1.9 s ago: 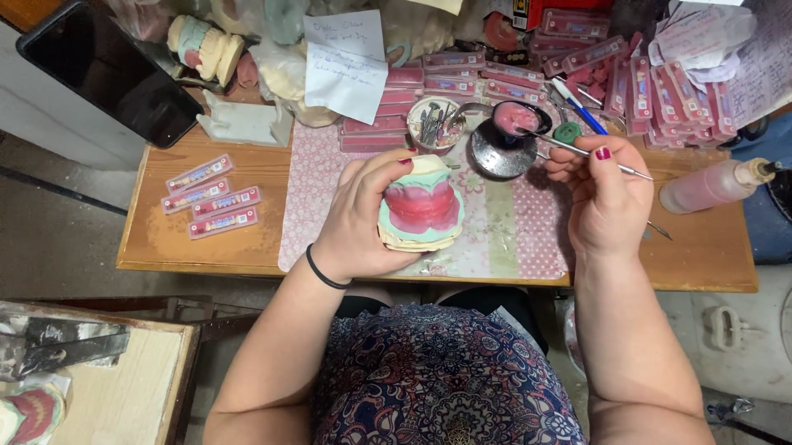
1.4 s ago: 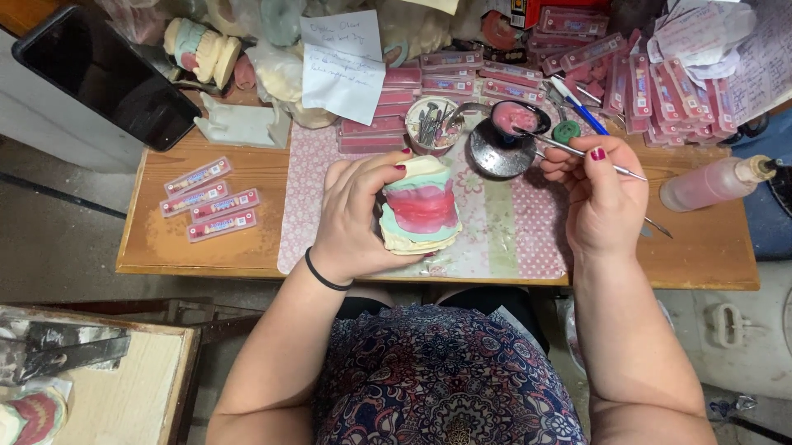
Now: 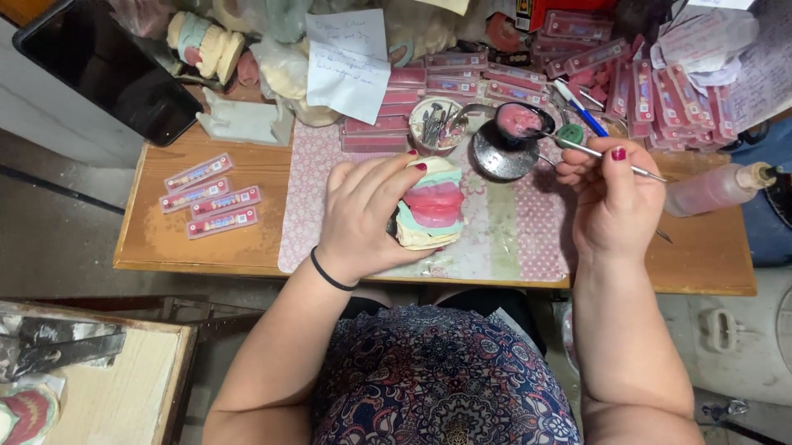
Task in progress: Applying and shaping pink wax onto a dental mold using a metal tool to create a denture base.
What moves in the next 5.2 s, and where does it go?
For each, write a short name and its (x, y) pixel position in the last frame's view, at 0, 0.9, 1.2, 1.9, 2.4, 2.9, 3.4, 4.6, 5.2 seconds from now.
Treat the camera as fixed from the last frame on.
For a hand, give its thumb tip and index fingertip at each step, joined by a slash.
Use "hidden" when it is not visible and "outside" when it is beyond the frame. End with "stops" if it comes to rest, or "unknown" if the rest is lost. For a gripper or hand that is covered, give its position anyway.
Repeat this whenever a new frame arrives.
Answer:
metal wax spatula: (596, 155) (588, 158) (588, 160) (575, 192) (519, 233) (574, 198) (588, 158) (525, 232) (510, 234)
right hand: (614, 146)/(594, 146) (610, 154)/(586, 148) (609, 155)/(587, 150) (589, 183)/(559, 180) (529, 241)/(512, 231) (569, 200)/(552, 193) (604, 149)/(583, 150) (535, 239)/(517, 235) (517, 239)/(499, 235)

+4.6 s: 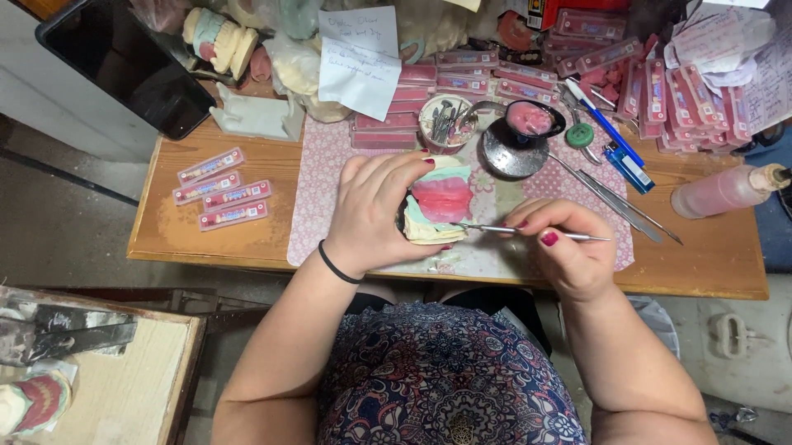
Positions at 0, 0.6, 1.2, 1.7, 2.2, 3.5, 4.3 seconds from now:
metal wax spatula: (533, 231) (518, 232) (600, 152) (590, 198) (503, 254) (605, 154) (529, 234)
right hand: (543, 238)/(525, 233) (525, 237)/(507, 233) (623, 144)/(599, 145) (599, 189)/(571, 187) (501, 267)/(487, 249) (627, 146)/(599, 144) (546, 233)/(522, 231)

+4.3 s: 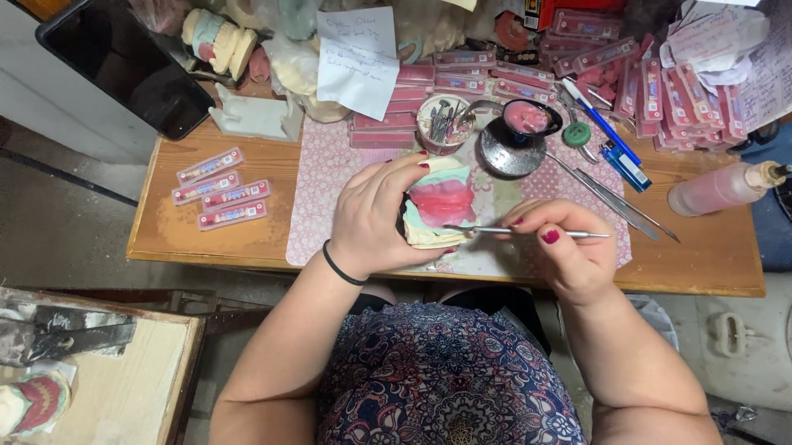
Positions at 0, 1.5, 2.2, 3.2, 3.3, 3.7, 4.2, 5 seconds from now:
dental mold with pink wax: (439, 203) (446, 218) (450, 226) stops
metal wax spatula: (527, 231) (607, 153) (552, 205) (599, 147) (600, 147) (552, 192) (544, 209) (600, 152)
left hand: (453, 243)/(429, 170) (450, 259)/(446, 180) (448, 277)/(442, 185) (435, 267)/(441, 186) (434, 268)/(441, 187) (434, 263)/(447, 183) (433, 265)/(446, 183) (435, 267)/(437, 186)
right hand: (544, 230)/(520, 228) (629, 145)/(601, 144) (574, 201)/(548, 200) (626, 133)/(594, 137) (626, 136)/(595, 137) (585, 177)/(552, 183) (557, 209)/(537, 207) (619, 143)/(596, 141)

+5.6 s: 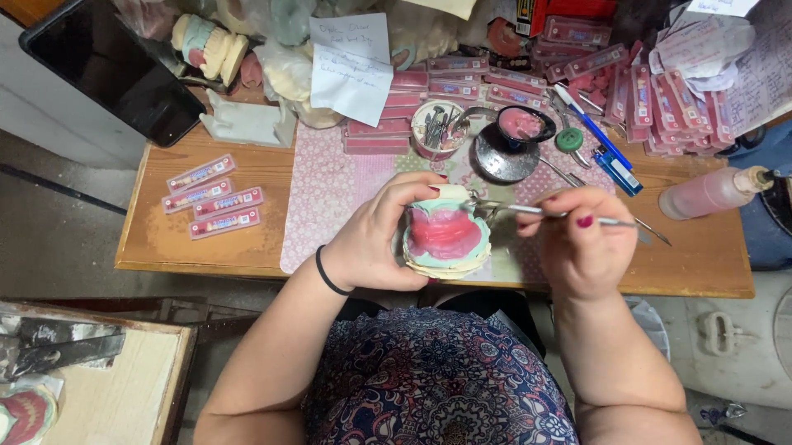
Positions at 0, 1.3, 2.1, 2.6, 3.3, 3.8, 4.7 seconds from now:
dental mold with pink wax: (445, 231) (447, 232) (434, 222) stops
metal wax spatula: (554, 214) (545, 227) (589, 158) (540, 195) (538, 205) (591, 153) (539, 212)
left hand: (430, 271)/(436, 191) (434, 272)/(430, 198) (447, 265)/(422, 187) (453, 261)/(415, 191) (454, 265)/(417, 198) stops
right hand: (583, 208)/(550, 207) (558, 235)/(538, 229) (603, 149)/(585, 151) (565, 191)/(539, 188) (540, 209)/(524, 204) (606, 143)/(586, 143) (550, 218)/(531, 210)

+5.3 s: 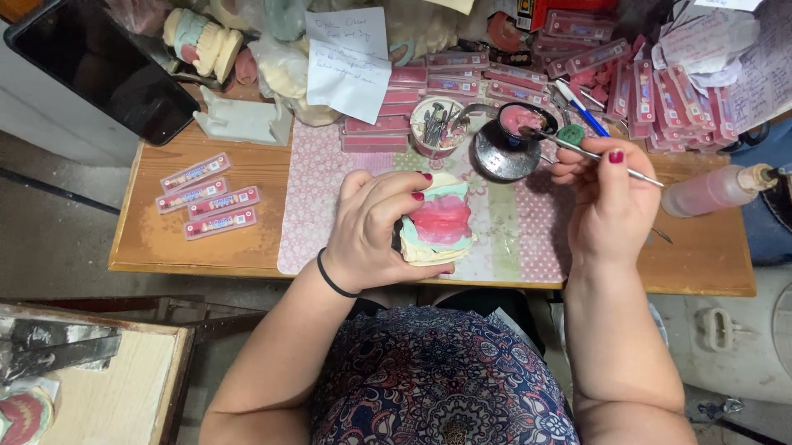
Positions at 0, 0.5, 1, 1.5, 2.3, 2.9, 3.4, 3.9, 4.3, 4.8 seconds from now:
metal wax spatula: (592, 156) (607, 171) (516, 209) (573, 199) (590, 176) (537, 244) (533, 242) (540, 229) (605, 183) (594, 159)
left hand: (456, 272)/(416, 204) (458, 268)/(417, 206) (456, 262)/(417, 208) (457, 264)/(417, 200) (449, 266)/(419, 199) (449, 264)/(417, 202) (448, 266)/(413, 207) (445, 269)/(408, 211) (446, 272)/(418, 198) (442, 268)/(434, 189)
right hand: (612, 148)/(588, 147) (616, 158)/(588, 157) (523, 217)/(503, 205) (566, 198)/(549, 189) (617, 172)/(585, 166) (544, 259)/(527, 240) (563, 261)/(524, 240) (571, 244)/(525, 222) (623, 174)/(586, 162) (609, 151)/(588, 149)

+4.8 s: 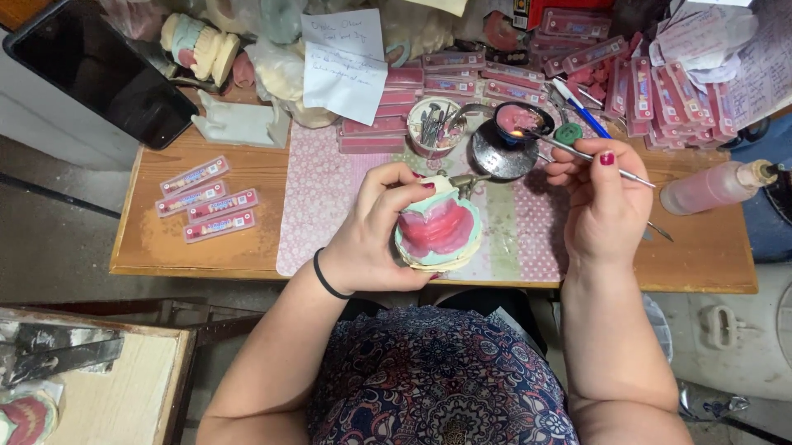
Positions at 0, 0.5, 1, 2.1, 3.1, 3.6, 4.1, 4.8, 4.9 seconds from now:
dental mold with pink wax: (438, 226) (438, 233) (436, 234) (426, 214) (418, 198) stops
metal wax spatula: (588, 157) (529, 213) (532, 219) (565, 160) (634, 190) (553, 204) hidden hidden hidden
round metal alcohol burner: (504, 151) (504, 151) (504, 151) (504, 151) (504, 151) (504, 151) (509, 180) stops
left hand: (438, 267)/(428, 189) (435, 284)/(413, 197) (435, 288)/(411, 199) (433, 257)/(417, 177) (429, 236)/(403, 155) (427, 241)/(412, 152) (432, 242)/(419, 157) stops
right hand: (602, 149)/(582, 147) (547, 216)/(523, 209) (545, 230)/(524, 220) (607, 124)/(587, 143) (654, 209)/(631, 187) (575, 217)/(567, 211) (526, 216)/(528, 183) (526, 208)/(528, 196) (526, 208)/(527, 198)

